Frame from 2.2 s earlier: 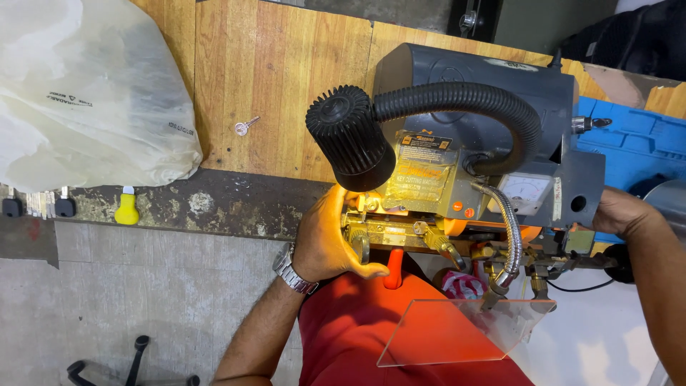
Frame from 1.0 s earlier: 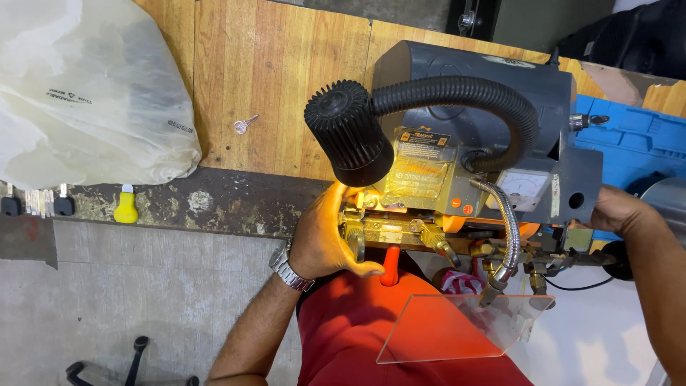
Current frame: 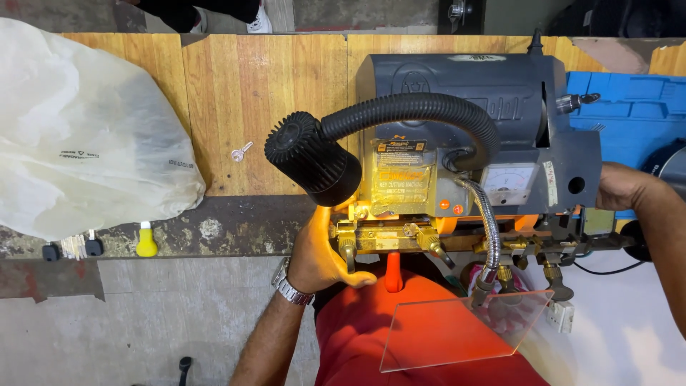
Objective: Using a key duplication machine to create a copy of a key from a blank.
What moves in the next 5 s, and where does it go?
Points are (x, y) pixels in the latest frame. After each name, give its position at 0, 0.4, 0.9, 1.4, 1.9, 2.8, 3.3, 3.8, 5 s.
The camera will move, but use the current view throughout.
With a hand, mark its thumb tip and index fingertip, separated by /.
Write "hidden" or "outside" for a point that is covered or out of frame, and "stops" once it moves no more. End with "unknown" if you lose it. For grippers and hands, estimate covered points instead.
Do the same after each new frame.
key clamp carriage with red lever: (389, 238) (388, 237) (397, 239) (402, 240) (402, 240) (404, 242) (403, 241) (405, 240) (383, 237)
left hand: (379, 280)/(349, 193) (376, 277)/(348, 190) (375, 280)/(341, 180) (386, 269)/(345, 182) (389, 270)/(345, 183) (392, 274)/(348, 186) (391, 273)/(345, 185) (392, 273)/(347, 186) (375, 279)/(335, 189)
right hand: (563, 173)/(553, 189) (567, 163)/(555, 183) (552, 174)/(540, 186) (557, 158)/(534, 181) (556, 154)/(531, 179) (567, 163)/(540, 172) (571, 166)/(547, 176) (562, 162)/(540, 180) (564, 184)/(560, 186)

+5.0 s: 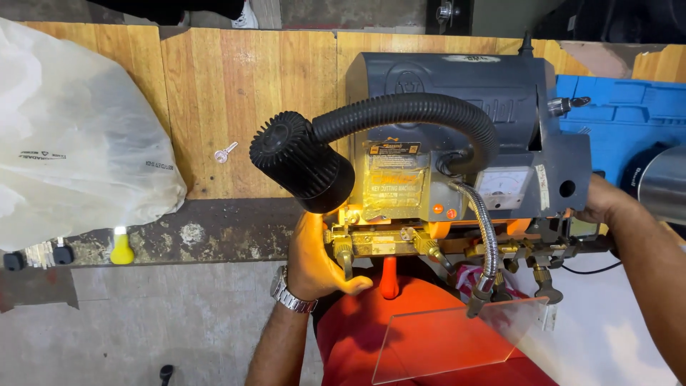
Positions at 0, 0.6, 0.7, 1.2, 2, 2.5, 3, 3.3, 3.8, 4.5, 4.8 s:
left hand: (377, 287)/(334, 193) (378, 278)/(340, 193) (378, 279)/(342, 197) (372, 281)/(341, 209) (374, 281)/(338, 188) (375, 282)/(338, 195) (378, 282)/(336, 196) (379, 281)/(337, 192) (379, 281)/(337, 189) (382, 281)/(329, 188) (385, 283)/(326, 187)
right hand: (556, 188)/(552, 190) (551, 182)/(545, 186) (551, 187)/(547, 188) (552, 181)/(547, 183) (549, 181)/(547, 183) (547, 183)/(543, 185) (547, 181)/(538, 182) (547, 182)/(543, 186) (546, 176)/(540, 184) (546, 176)/(537, 178) (544, 170)/(534, 179)

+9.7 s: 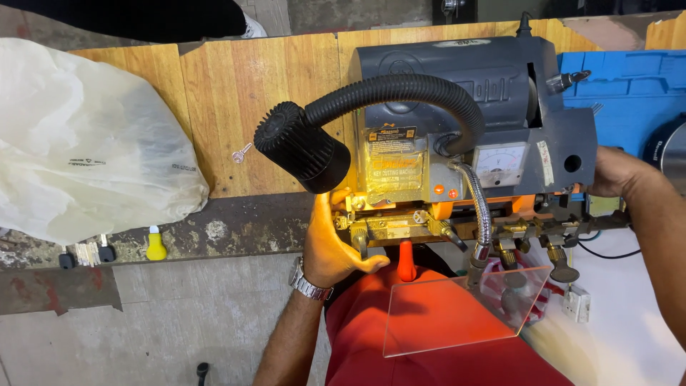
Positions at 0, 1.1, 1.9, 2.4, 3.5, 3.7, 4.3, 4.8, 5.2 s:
key clamp carriage with red lever: (398, 227) (391, 229) (387, 228) (384, 228) (388, 237) (395, 242) (390, 250) (400, 265) (391, 236)
left hand: (389, 258)/(340, 182) (386, 262)/(344, 184) (383, 261)/(344, 184) (381, 265)/(345, 189) (374, 263)/(334, 171) (376, 263)/(330, 175) (375, 293)/(308, 230) (391, 277)/(374, 250) (407, 252)/(391, 233)
right hand: (557, 152)/(552, 162) (565, 147)/(555, 158) (564, 159)/(557, 166) (565, 156)/(556, 164) (561, 137)/(547, 155) (618, 99)/(588, 112) (587, 77)/(587, 63) (532, 348)/(515, 347) (410, 240)/(390, 255)

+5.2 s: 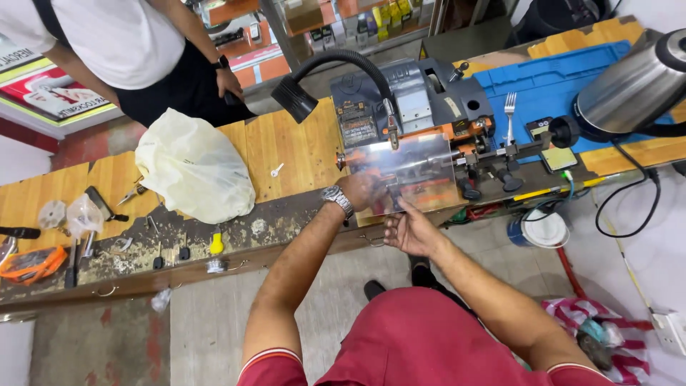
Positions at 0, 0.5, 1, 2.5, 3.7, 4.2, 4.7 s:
duplicate key: hidden hidden (357, 200) (482, 232) (393, 269) (406, 240) (429, 218)
left hand: (390, 193)/(382, 193) (386, 193)/(385, 189) (353, 206)/(358, 211) (489, 237)/(490, 233) (400, 276)/(407, 274) (410, 252)/(420, 248) (432, 227)/(441, 224)
right hand: (400, 200)/(386, 213) (393, 205)/(390, 216) (407, 255)/(407, 256) (485, 227)/(481, 220) (461, 62)/(476, 65) (489, 62)/(498, 78) (437, 225)/(431, 219)

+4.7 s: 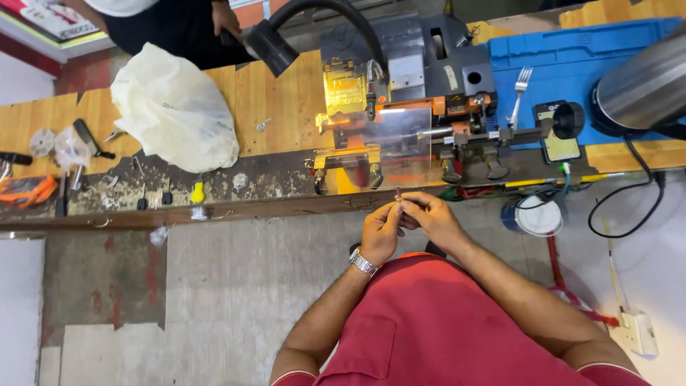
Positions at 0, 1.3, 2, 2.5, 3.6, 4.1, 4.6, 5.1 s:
clear plastic safety shield: (377, 148) (377, 148) (377, 148) (432, 139) (455, 112) stops
duplicate key: (398, 196) (382, 138) (380, 138) hidden (379, 137) stops
left hand: (397, 206)/(409, 204) (312, 291)/(313, 294) (306, 189)/(317, 173) (402, 192)/(408, 184) (458, 173)/(467, 160) stops
right hand: (404, 204)/(400, 197) (383, 145)/(383, 139) stops

